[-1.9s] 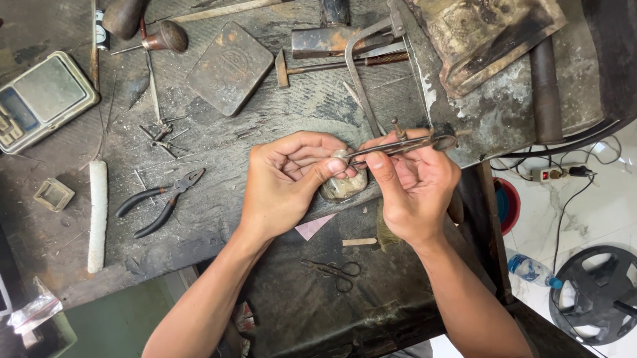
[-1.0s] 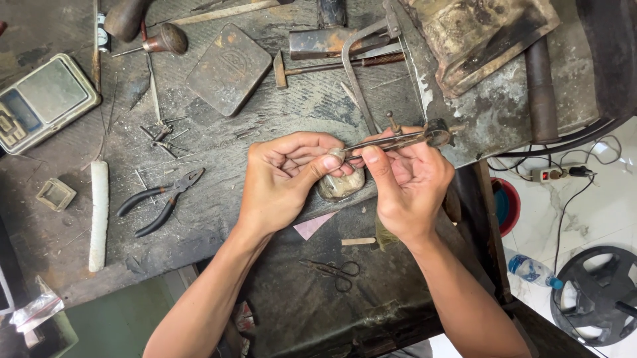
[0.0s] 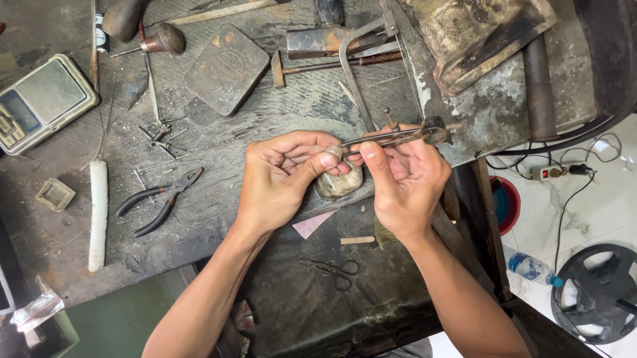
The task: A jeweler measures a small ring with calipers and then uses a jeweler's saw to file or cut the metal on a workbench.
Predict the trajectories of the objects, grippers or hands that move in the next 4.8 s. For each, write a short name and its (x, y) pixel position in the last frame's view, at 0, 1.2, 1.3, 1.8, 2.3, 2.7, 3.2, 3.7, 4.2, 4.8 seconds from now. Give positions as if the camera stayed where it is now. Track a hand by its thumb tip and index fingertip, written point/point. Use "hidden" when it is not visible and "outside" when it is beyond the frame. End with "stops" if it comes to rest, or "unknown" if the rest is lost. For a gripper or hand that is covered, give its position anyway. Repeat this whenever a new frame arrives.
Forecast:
small silver ring: (334, 152) (326, 143) (323, 141) (328, 141) (334, 150) (330, 152) stops
metal spring divider calipers: (393, 137) (450, 88) (449, 89) stops
jeweler's frame saw with wooden handle: (384, 94) (384, 94) (384, 94) (384, 94) (404, 164) (340, 184) (325, 194) (321, 194) (318, 194) (322, 202)
left hand: (339, 157)/(340, 141) (320, 147)/(330, 134) (319, 146)/(326, 133) (324, 150)/(327, 134) (334, 160)/(331, 148) (327, 160)/(325, 160) (324, 159)/(314, 174) (323, 160)/(317, 169) (323, 160)/(324, 154) (321, 159)/(325, 149)
right hand: (371, 145)/(377, 137) (446, 111)/(464, 74) (444, 111)/(464, 75) (420, 164)/(444, 137) (428, 205)/(426, 184) (359, 241)/(364, 219) (354, 230)/(353, 208) (353, 231)/(353, 208) (354, 232)/(353, 208) (357, 241)/(356, 217)

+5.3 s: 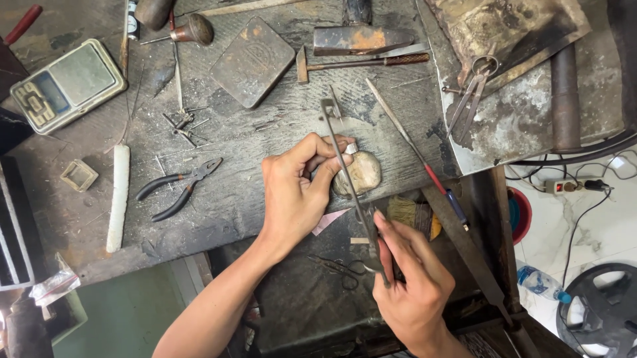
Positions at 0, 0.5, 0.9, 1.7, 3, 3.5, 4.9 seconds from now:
jeweler's frame saw with wooden handle: (356, 199) (344, 186) (348, 201) (430, 203) (421, 197) (402, 187) (359, 186)
left hand: (343, 157)/(334, 167) (342, 156)/(328, 171) (340, 156)/(325, 173) (349, 160)/(330, 141) (357, 164)/(351, 148) (353, 161)/(352, 152) (341, 153)/(335, 163)
right hand: (384, 239)/(380, 220) (372, 227)/(372, 205) (375, 240)/(377, 217) (405, 254)/(416, 231) (399, 250)/(405, 224) (376, 256)/(397, 218) (366, 236)/(372, 215)

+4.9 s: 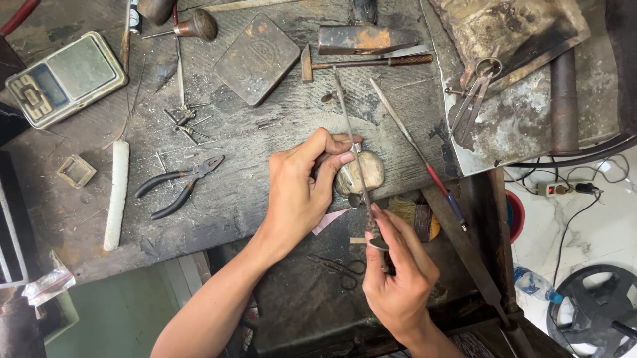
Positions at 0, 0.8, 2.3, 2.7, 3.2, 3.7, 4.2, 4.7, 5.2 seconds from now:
jeweler's frame saw with wooden handle: (363, 184) (351, 210) (365, 202) (354, 185) (347, 192) (354, 213) (463, 190) (459, 193) (452, 191)
left hand: (346, 151)/(340, 161) (337, 152)/(334, 167) (344, 152)/(338, 161) (343, 150)/(338, 163) (336, 152)/(328, 167) (334, 153)/(332, 167) (344, 146)/(351, 140) (356, 156)/(349, 124) (349, 152)/(348, 133)
right hand: (370, 234)/(376, 214) (373, 253)/(376, 232) (379, 254)/(383, 234) (376, 234)/(373, 214) (372, 241)/(373, 220) (372, 254)/(376, 236) (416, 242)/(425, 221) (414, 239)/(424, 216) (410, 238)/(419, 218)

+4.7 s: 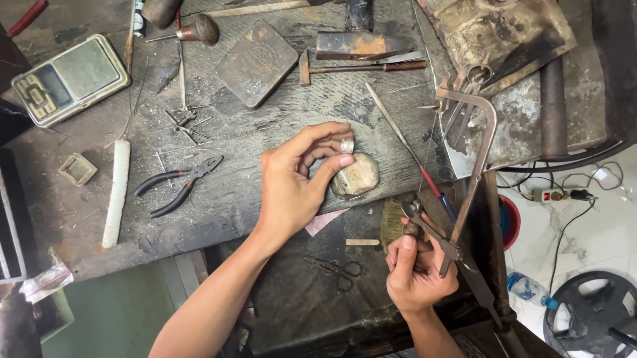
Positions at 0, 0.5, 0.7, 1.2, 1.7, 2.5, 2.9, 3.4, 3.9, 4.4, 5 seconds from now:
small silver ring: (346, 146) (350, 144) (354, 152) (352, 151) (351, 150) (351, 149) (351, 149) (354, 149) (342, 146) (352, 216) (355, 212)
jeweler's frame saw with wooden handle: (453, 194) (446, 192) (426, 194) (386, 183) (363, 181) (350, 192) (350, 204) (395, 185) (426, 128) stops
left hand: (352, 158)/(346, 127) (346, 154)/(345, 135) (348, 150)/(355, 141) (352, 158)/(353, 147) (348, 155)/(341, 161) (341, 151)/(334, 164) (338, 150)/(332, 165) (349, 152)/(342, 159) (351, 157)/(350, 136) (358, 213)/(344, 175) (357, 219)/(348, 191)
right hand: (410, 239)/(419, 217) (405, 239)/(414, 219) (391, 246)/(401, 223) (375, 241)/(380, 221) (364, 233)/(371, 216) (370, 239)/(367, 219) (368, 247)/(367, 230) (397, 236)/(409, 223) (452, 173)/(465, 166) (392, 214)/(366, 204) (360, 223)/(370, 206)

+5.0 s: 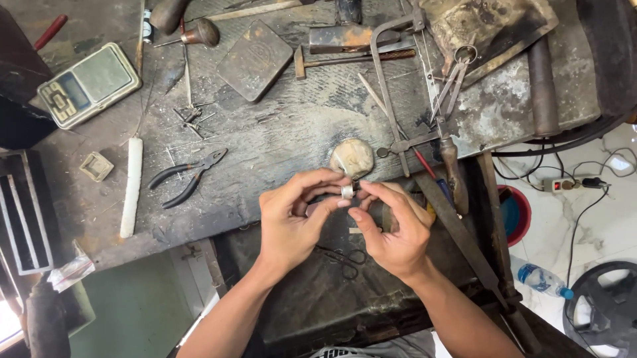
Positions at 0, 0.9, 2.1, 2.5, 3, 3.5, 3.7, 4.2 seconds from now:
small silver ring: (347, 192) (357, 194) (357, 194) (358, 192) (349, 187) (293, 153) stops
left hand: (349, 198)/(338, 172) (358, 204)/(348, 172) (350, 198)/(346, 173) (354, 201)/(345, 168) (345, 194)/(332, 154) (308, 173)/(302, 163) (352, 257)/(358, 258) (374, 254)/(396, 247)
right hand: (352, 201)/(361, 185) (363, 196)/(368, 187) (361, 198)/(365, 184) (361, 197)/(367, 181) (362, 193)/(366, 184) (360, 196)/(359, 197) (352, 227)/(340, 224) (413, 189)/(366, 221)

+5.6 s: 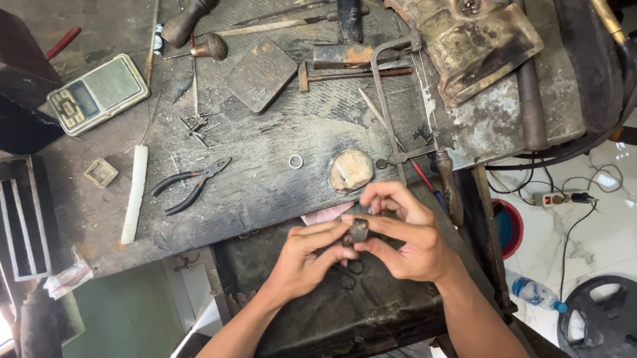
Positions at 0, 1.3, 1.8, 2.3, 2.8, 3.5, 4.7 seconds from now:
metal spring divider calipers: (357, 231) (349, 208) (349, 209) (343, 206) (347, 206) (347, 207) (358, 212)
left hand: (352, 251)/(358, 225) (347, 233)/(353, 247) (350, 231)/(347, 253) (346, 229)/(345, 249) (347, 232)/(350, 246) (347, 232)/(345, 251) (354, 235)/(357, 247)
right hand: (355, 243)/(349, 216) (353, 218)/(359, 210) (354, 214)/(354, 212) (351, 213)/(352, 209) (352, 214)/(351, 215) (350, 215)/(352, 211) (342, 230)/(351, 209)

